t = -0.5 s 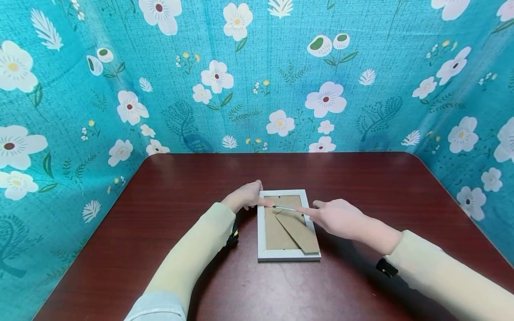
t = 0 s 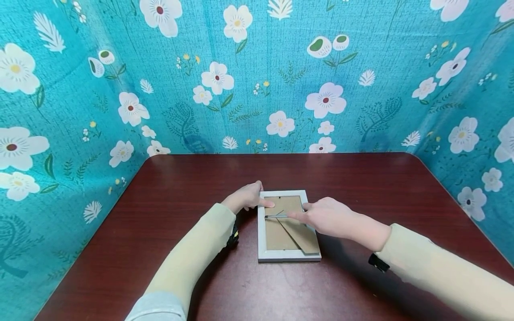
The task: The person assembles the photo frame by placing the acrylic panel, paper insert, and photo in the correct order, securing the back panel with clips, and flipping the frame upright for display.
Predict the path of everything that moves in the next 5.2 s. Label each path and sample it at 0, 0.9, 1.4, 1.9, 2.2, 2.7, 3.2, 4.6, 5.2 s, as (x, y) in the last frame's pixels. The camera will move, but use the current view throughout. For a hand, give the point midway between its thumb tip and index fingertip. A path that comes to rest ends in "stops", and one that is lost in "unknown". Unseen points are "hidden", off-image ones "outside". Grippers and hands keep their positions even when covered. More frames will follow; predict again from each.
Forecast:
black and yellow screwdriver: (304, 215) (300, 213) (301, 214) (302, 215) (302, 217) (305, 218) (306, 218) (329, 243) (330, 242)
right hand: (304, 216) (302, 215) (303, 218) (303, 219) (304, 220) (305, 224) (306, 220) (335, 246) (332, 248)

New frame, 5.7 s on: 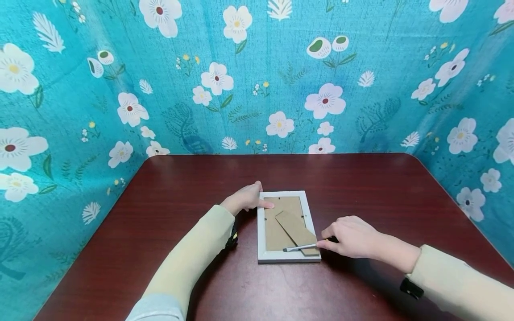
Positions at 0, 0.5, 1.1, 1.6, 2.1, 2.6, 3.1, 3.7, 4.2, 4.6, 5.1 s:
black and yellow screwdriver: (328, 241) (330, 238) (331, 231) (332, 224) (339, 208) (350, 202) (356, 206) (359, 210) stops
right hand: (330, 247) (332, 245) (334, 236) (330, 229) (338, 210) (350, 203) (359, 205) (361, 210) (361, 209) (361, 207) (336, 193)

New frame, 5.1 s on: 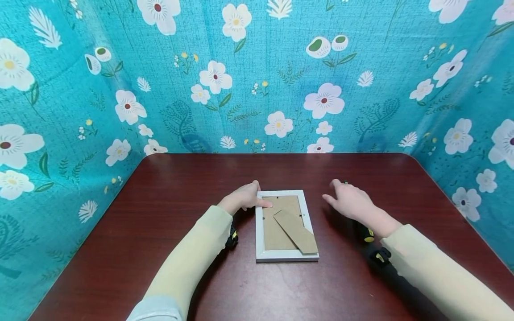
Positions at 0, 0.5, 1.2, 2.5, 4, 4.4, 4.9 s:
pale gray photo frame: (285, 225) (285, 225) (285, 225) (284, 218) (278, 207) (279, 210) (285, 211)
left hand: (270, 201) (270, 201) (270, 200) (269, 228) (267, 213) (274, 207) (283, 204)
right hand: (334, 193) (306, 196) (304, 195) (308, 193) (293, 167) (280, 160) (283, 166)

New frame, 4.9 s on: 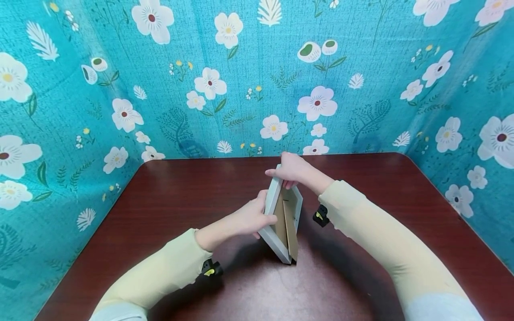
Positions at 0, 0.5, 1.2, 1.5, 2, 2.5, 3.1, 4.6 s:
pale gray photo frame: (281, 212) (284, 213) (282, 204) (282, 202) (284, 202) (282, 205) (282, 210) (283, 215)
left hand: (278, 205) (283, 204) (274, 193) (263, 190) (267, 199) (265, 203) (265, 208) (268, 213)
right hand: (278, 168) (283, 175) (295, 161) (301, 161) (306, 163) (304, 175) (303, 191) (304, 198)

